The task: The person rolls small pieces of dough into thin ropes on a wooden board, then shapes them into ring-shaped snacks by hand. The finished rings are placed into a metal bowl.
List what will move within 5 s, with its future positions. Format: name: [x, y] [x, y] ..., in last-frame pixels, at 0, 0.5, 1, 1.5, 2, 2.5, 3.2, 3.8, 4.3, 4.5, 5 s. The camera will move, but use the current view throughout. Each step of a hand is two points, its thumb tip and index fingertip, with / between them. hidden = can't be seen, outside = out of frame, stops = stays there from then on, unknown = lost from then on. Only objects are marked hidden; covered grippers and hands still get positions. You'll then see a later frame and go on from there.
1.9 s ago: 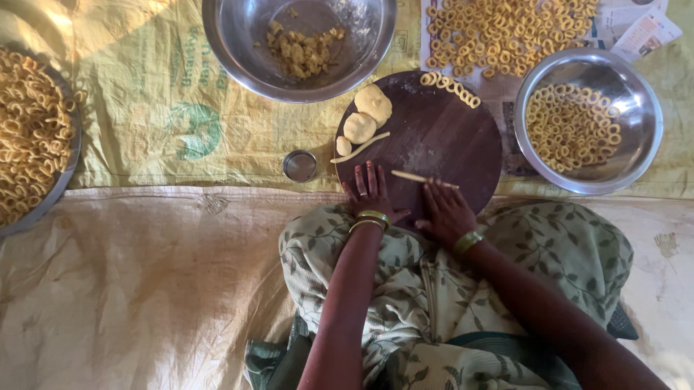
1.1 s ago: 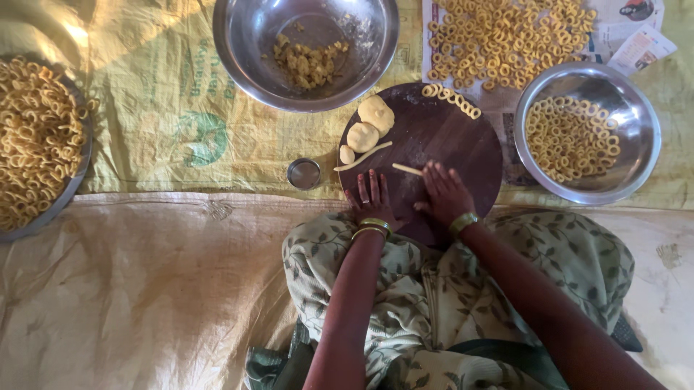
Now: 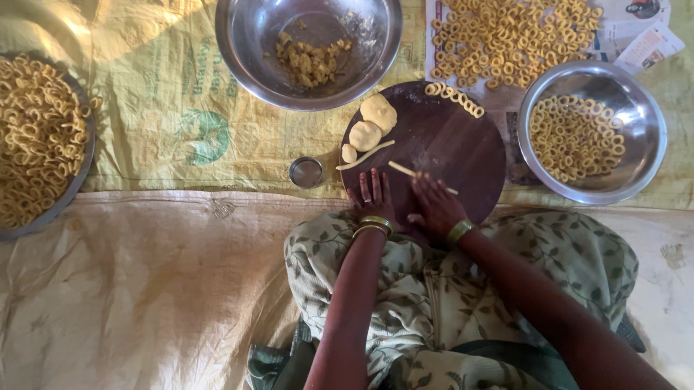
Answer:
long thin dough rope: [423, 178] [419, 184] [440, 183] [445, 167] [440, 171] [434, 188] [433, 177] [433, 176] [436, 167] [430, 179] [434, 170]
left hand: [407, 227]/[381, 174] [404, 229]/[380, 171] [407, 226]/[380, 173] [400, 218]/[381, 174] [403, 221]/[380, 171] [395, 210]/[381, 166] [396, 210]/[380, 169] [400, 220]/[381, 170] [385, 199]/[369, 169] [380, 195]/[364, 170] [372, 195]/[368, 176]
right hand: [410, 214]/[419, 176] [445, 201]/[447, 191] [453, 200]/[462, 177] [421, 184]/[439, 148] [418, 193]/[433, 157] [408, 225]/[418, 187] [400, 214]/[410, 178] [401, 206]/[407, 171] [397, 182]/[412, 146] [398, 214]/[403, 177] [389, 188]/[403, 150]

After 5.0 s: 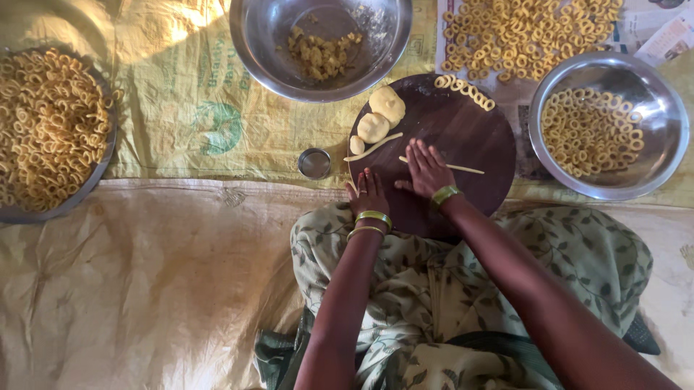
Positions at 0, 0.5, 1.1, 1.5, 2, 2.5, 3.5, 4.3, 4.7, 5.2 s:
long thin dough rope: [441, 166] [437, 169] [436, 169] [430, 186] [437, 171] [436, 164] [427, 184] [428, 179] [432, 170] [430, 177]
left hand: [379, 192]/[375, 172] [379, 194]/[376, 174] [385, 193]/[375, 171] [372, 187]/[373, 170] [365, 172]/[359, 156] [373, 173]/[366, 160] stops
right hand: [396, 185]/[410, 146] [391, 188]/[405, 151] [388, 190]/[397, 154] [389, 224]/[390, 185] [392, 199]/[396, 164] [387, 182]/[395, 147] [411, 192]/[413, 160] [384, 204]/[384, 168] [390, 185]/[395, 146] [390, 191]/[392, 155]

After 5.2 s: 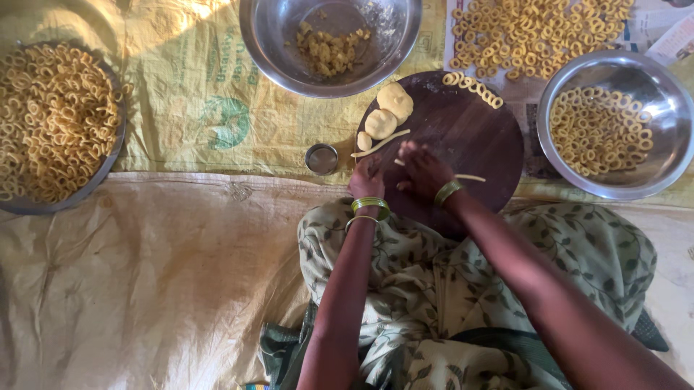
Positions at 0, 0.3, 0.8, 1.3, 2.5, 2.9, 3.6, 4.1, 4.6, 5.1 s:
long thin dough rope: [439, 173] [441, 166] [441, 171] [435, 184] [435, 175] [432, 178] [431, 182] [439, 165] [432, 172] [439, 155]
left hand: [380, 168]/[376, 156] [381, 169]/[377, 157] [382, 171]/[381, 156] [380, 170]/[380, 155] [379, 165]/[380, 155] [382, 160]/[378, 154] [381, 173]/[382, 160] [383, 175]/[381, 162] [386, 185]/[374, 167] [388, 189]/[376, 169]
right hand: [399, 187]/[402, 151] [414, 167]/[421, 129] [406, 191]/[411, 157] [402, 217]/[405, 178] [402, 199]/[404, 164] [424, 200]/[432, 164] [404, 213]/[409, 174] [401, 184]/[409, 146] [432, 188]/[439, 151] [417, 172]/[425, 134]

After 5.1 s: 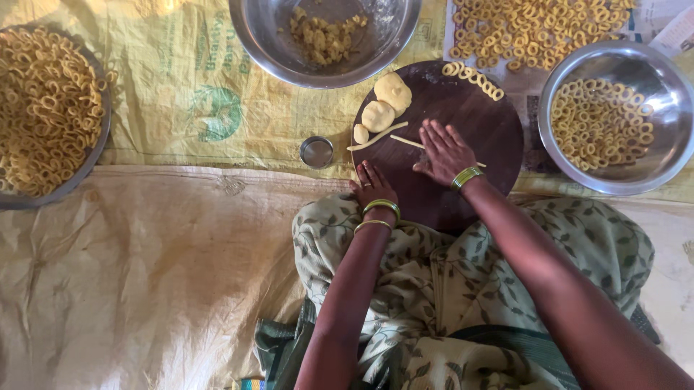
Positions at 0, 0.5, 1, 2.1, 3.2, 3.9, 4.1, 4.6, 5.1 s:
long thin dough rope: [437, 152] [431, 169] [440, 153] [433, 170] [436, 185] [441, 156] [436, 164] [446, 149] [438, 156]
left hand: [385, 185]/[373, 165] [384, 185]/[372, 164] [384, 187]/[373, 166] [386, 185]/[374, 165] [387, 195]/[373, 180] [382, 197]/[372, 189] [382, 195]/[373, 188] [384, 194]/[374, 188] [387, 198]/[373, 182]
right hand: [415, 169]/[423, 130] [434, 174]/[445, 139] [426, 171]/[438, 134] [410, 206]/[417, 167] [395, 196]/[395, 158] [440, 167]/[449, 129] [420, 199]/[430, 161] [440, 168]/[453, 130] [438, 188]/[441, 149]

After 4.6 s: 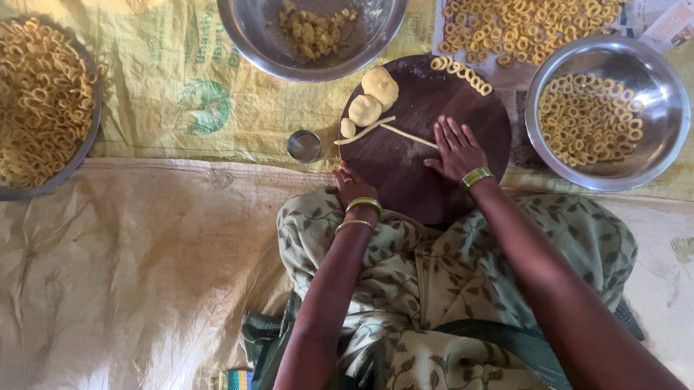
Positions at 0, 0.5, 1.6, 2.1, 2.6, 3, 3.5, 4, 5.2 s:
long thin dough rope: [430, 144] [423, 151] [427, 160] [437, 142] [437, 146] [444, 132] [438, 151] [442, 143] [440, 157]
left hand: [369, 189]/[359, 183] [372, 193]/[358, 177] [373, 191]/[357, 174] [375, 197]/[354, 171] [379, 200]/[358, 178] [377, 197]/[358, 178] [379, 199]/[358, 177] stops
right hand: [424, 163]/[437, 124] [422, 183]/[426, 144] [440, 204]/[445, 163] [451, 171]/[462, 132] [462, 178]/[471, 138] [492, 150]/[506, 107] [468, 198]/[471, 160] [476, 192]/[477, 154] [489, 196]/[485, 162]

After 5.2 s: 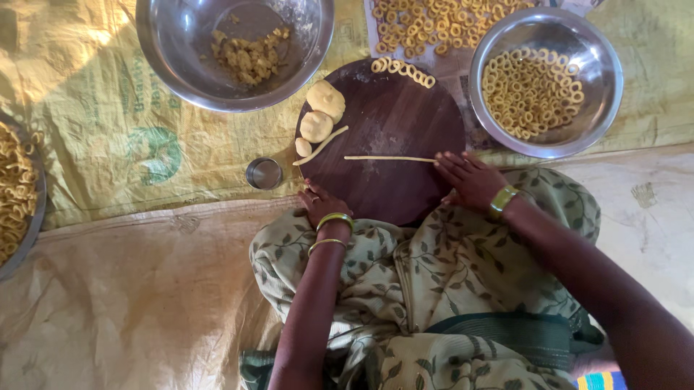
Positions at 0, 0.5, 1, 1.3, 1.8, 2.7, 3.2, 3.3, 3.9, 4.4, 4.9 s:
long thin dough rope: [398, 158] [400, 149] [407, 142] [407, 142] [403, 141] [401, 151] [400, 148] [398, 156] [401, 159] [389, 146] [367, 162]
left hand: [349, 213]/[326, 194] [350, 211]/[327, 193] [349, 211]/[328, 192] [349, 211]/[327, 192] [347, 210]/[326, 192] [347, 211]/[325, 194] [347, 210]/[325, 194] [346, 210]/[325, 194] [338, 206]/[327, 197] [337, 200]/[327, 192] [340, 198]/[327, 187]
right hand: [452, 188]/[442, 156] [440, 190]/[441, 149] [452, 156]/[456, 113] [444, 163]/[445, 121] [439, 174]/[440, 136] [436, 186]/[445, 150] [429, 194]/[435, 156] [426, 201]/[430, 163] [356, 162]/[352, 149] [387, 149]/[390, 137] [409, 157]/[409, 148]

